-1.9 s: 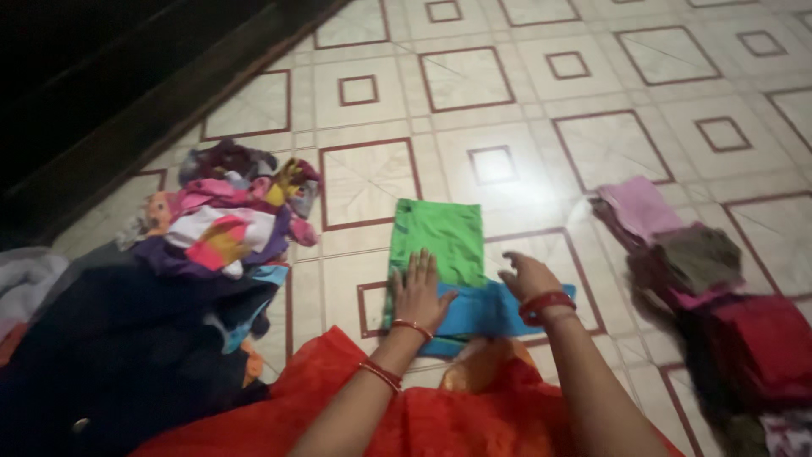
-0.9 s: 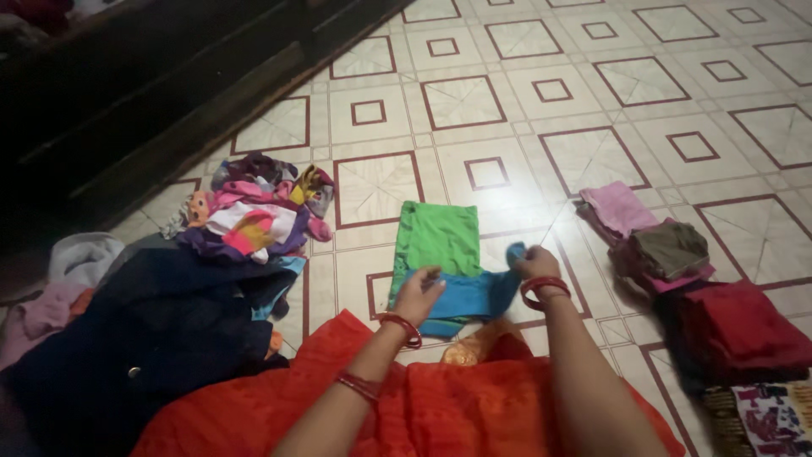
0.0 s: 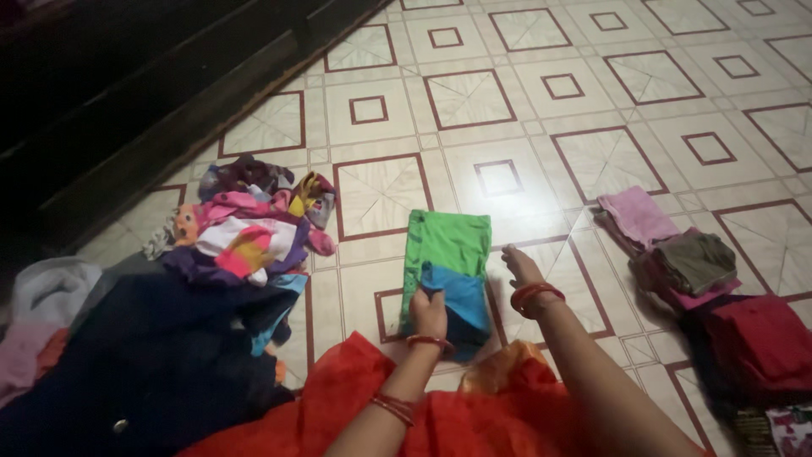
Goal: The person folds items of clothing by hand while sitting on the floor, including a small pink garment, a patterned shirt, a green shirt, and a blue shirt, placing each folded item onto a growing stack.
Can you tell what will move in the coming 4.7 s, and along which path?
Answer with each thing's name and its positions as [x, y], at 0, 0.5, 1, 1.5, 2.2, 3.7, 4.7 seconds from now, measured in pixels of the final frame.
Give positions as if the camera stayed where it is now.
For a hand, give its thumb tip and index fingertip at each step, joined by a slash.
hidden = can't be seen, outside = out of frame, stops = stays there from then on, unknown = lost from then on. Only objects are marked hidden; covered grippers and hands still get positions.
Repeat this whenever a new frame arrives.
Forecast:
green and blue collared shirt: [448, 279] [451, 275] [448, 278] [450, 278] [442, 282] [447, 293] [444, 299]
left hand: [442, 290]/[441, 285] [426, 291]/[409, 273] [421, 300]/[401, 284] [415, 296]/[403, 291] [409, 294]/[401, 276] [423, 346]/[405, 333] [406, 337]/[415, 319]
right hand: [511, 248]/[504, 249] [479, 261]/[477, 238] [479, 236]/[471, 223] [468, 257]/[478, 234] [454, 303]/[469, 265] [490, 359]/[480, 337] [483, 348]/[472, 323]

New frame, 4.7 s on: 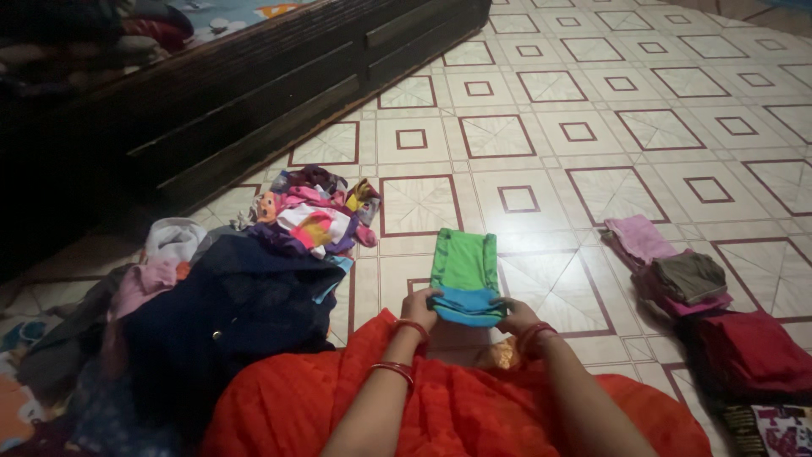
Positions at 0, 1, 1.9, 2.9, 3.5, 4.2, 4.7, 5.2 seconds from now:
green and blue collared shirt: [466, 279] [469, 279] [466, 263] [473, 263] [477, 271] [479, 266] [524, 257] [670, 264]
left hand: [432, 307]/[441, 292] [444, 281]/[435, 259] [434, 263]/[429, 246] [463, 273]/[445, 249] [448, 271]/[434, 255] [451, 269]/[439, 256] [470, 306]/[461, 279] [477, 318]/[472, 287]
right hand: [497, 324]/[488, 304] [501, 275]/[495, 271] [501, 273]/[503, 255] [472, 292]/[488, 265] [500, 276]/[525, 272] [498, 272]/[502, 274] [531, 256]/[530, 256] [695, 259]/[695, 261]

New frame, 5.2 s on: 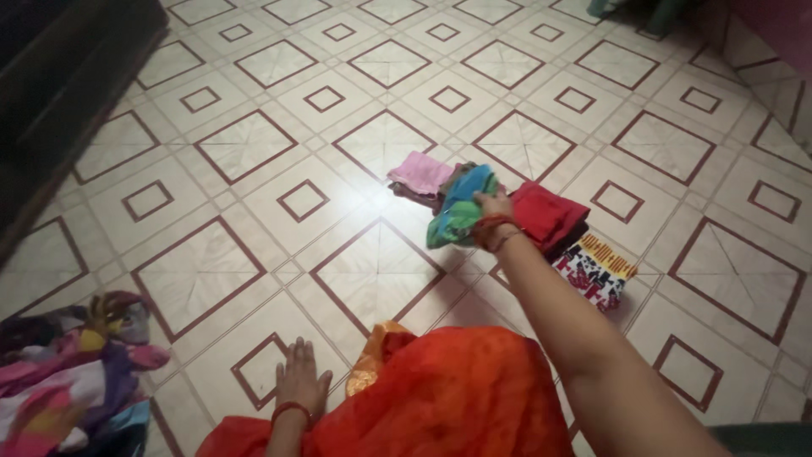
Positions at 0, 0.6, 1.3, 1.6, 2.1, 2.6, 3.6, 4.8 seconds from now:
green and blue collared shirt: [459, 208] [544, 217] [544, 209] [546, 208] [552, 216] [543, 225] stops
left hand: [329, 371]/[306, 340] [329, 371]/[307, 340] [327, 369]/[308, 340] [326, 370]/[306, 341] [331, 369]/[313, 337] [339, 376]/[315, 343] [312, 350]/[303, 324] outside
right hand: [475, 189]/[477, 189] [566, 222]/[573, 222] [501, 228]/[526, 188] [523, 228]/[517, 197] [513, 220]/[520, 204] [357, 273]/[344, 257] [347, 330]/[342, 317] [354, 334]/[349, 320]

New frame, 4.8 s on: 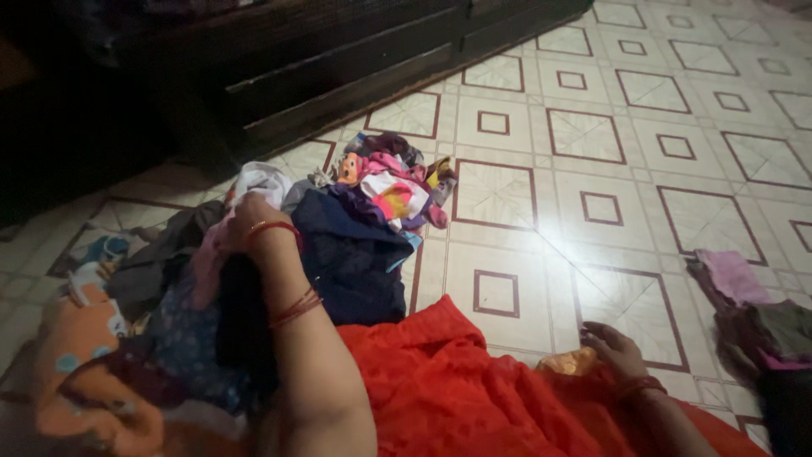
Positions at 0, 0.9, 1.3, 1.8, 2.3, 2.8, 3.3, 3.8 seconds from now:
small pink garment: [216, 248] [537, 327] [544, 334] [533, 309] [515, 312] [529, 319] [582, 287] [592, 282]
left hand: [270, 212]/[262, 204] [551, 307]/[568, 286] [549, 302]/[563, 283] [517, 247]/[530, 235] [506, 241]/[521, 225] [510, 238]/[518, 224] [564, 292]/[570, 274] [584, 322]/[582, 261]
right hand: [588, 336]/[585, 324] [558, 337]/[553, 311] [573, 327]/[569, 322] [595, 327]/[595, 309] [558, 361]/[532, 332] [561, 372]/[547, 301] [576, 297]/[619, 262] [591, 283]/[639, 259]

